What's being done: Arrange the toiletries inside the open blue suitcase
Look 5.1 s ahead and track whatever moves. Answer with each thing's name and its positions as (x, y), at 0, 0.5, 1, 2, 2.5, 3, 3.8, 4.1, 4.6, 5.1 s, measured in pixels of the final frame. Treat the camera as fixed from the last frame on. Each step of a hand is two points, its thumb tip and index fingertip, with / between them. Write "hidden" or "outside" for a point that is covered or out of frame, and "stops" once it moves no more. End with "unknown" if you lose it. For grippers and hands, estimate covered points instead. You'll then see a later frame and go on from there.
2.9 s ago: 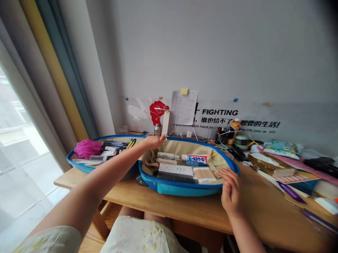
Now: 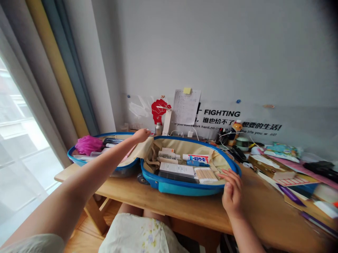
left hand: (150, 132)/(148, 137) (182, 153)/(184, 153) (185, 160)/(184, 159) (179, 164)/(180, 164) (178, 165)/(179, 165) (180, 162)/(181, 161) (183, 145)/(183, 150) (185, 146)/(187, 149) (185, 159)/(186, 158) (182, 165)/(183, 164)

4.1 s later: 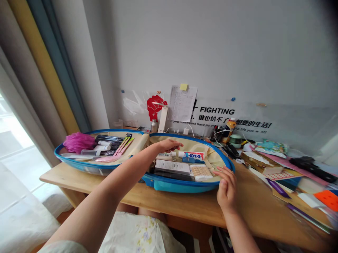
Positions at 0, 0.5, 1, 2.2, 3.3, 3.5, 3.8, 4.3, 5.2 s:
left hand: (181, 143)/(183, 146) (181, 156)/(182, 155) (178, 162)/(179, 161) (180, 141)/(183, 141) (177, 161)/(180, 160) (178, 161)/(180, 161) (177, 161)/(181, 159) (177, 160)/(180, 160) (149, 134)/(152, 132)

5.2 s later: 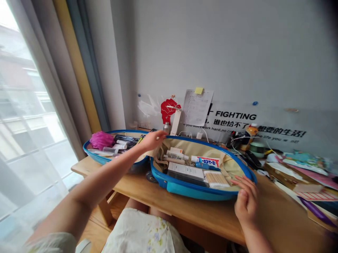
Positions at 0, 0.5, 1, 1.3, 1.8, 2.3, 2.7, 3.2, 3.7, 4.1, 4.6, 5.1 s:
clear bottle with white cap: (110, 150) (106, 148) (143, 148) (170, 148) (173, 155) stops
small white bottle: (119, 146) (119, 146) (119, 146) (119, 146) (119, 146) (119, 146) (120, 146) (120, 146) (142, 143) (166, 139) (177, 151) (176, 152)
left hand: (163, 136)/(166, 135) (112, 152)/(112, 150) unknown

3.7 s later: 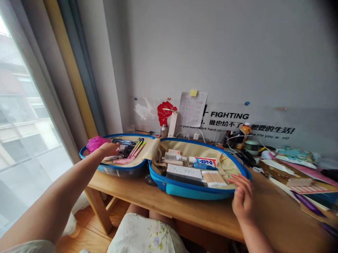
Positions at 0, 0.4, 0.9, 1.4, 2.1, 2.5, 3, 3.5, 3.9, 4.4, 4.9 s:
small white bottle: (140, 146) (163, 141) (174, 152) stops
small white tube: hidden hidden hidden hidden (117, 146) (117, 147) (168, 141) (173, 150) stops

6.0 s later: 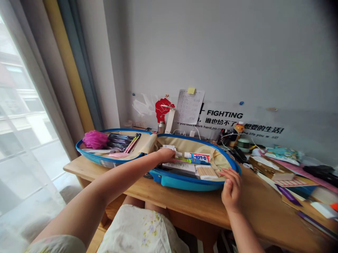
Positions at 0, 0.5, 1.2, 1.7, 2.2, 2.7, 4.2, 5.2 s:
slim pink and green packet: (133, 144) (133, 144) (132, 144) (134, 142) (136, 139) (182, 164) (179, 168) (179, 168)
slim pink and green packet: (130, 145) (130, 145) (130, 145) (130, 145) (130, 145) (130, 145) hidden (180, 165)
left hand: (174, 163)/(173, 159) (174, 164)/(172, 160) (134, 141)/(132, 143) (133, 149)/(131, 151) (137, 143)/(135, 142) (174, 165)/(176, 159) unknown

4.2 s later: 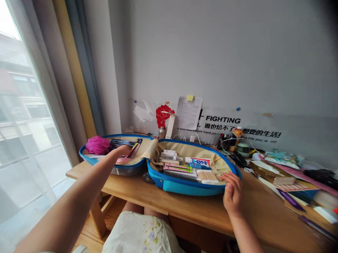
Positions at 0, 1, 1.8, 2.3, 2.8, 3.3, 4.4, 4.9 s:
flat pink oval case: (124, 160) (124, 160) (124, 160) (124, 160) (126, 155) (166, 158) (177, 172) (174, 171)

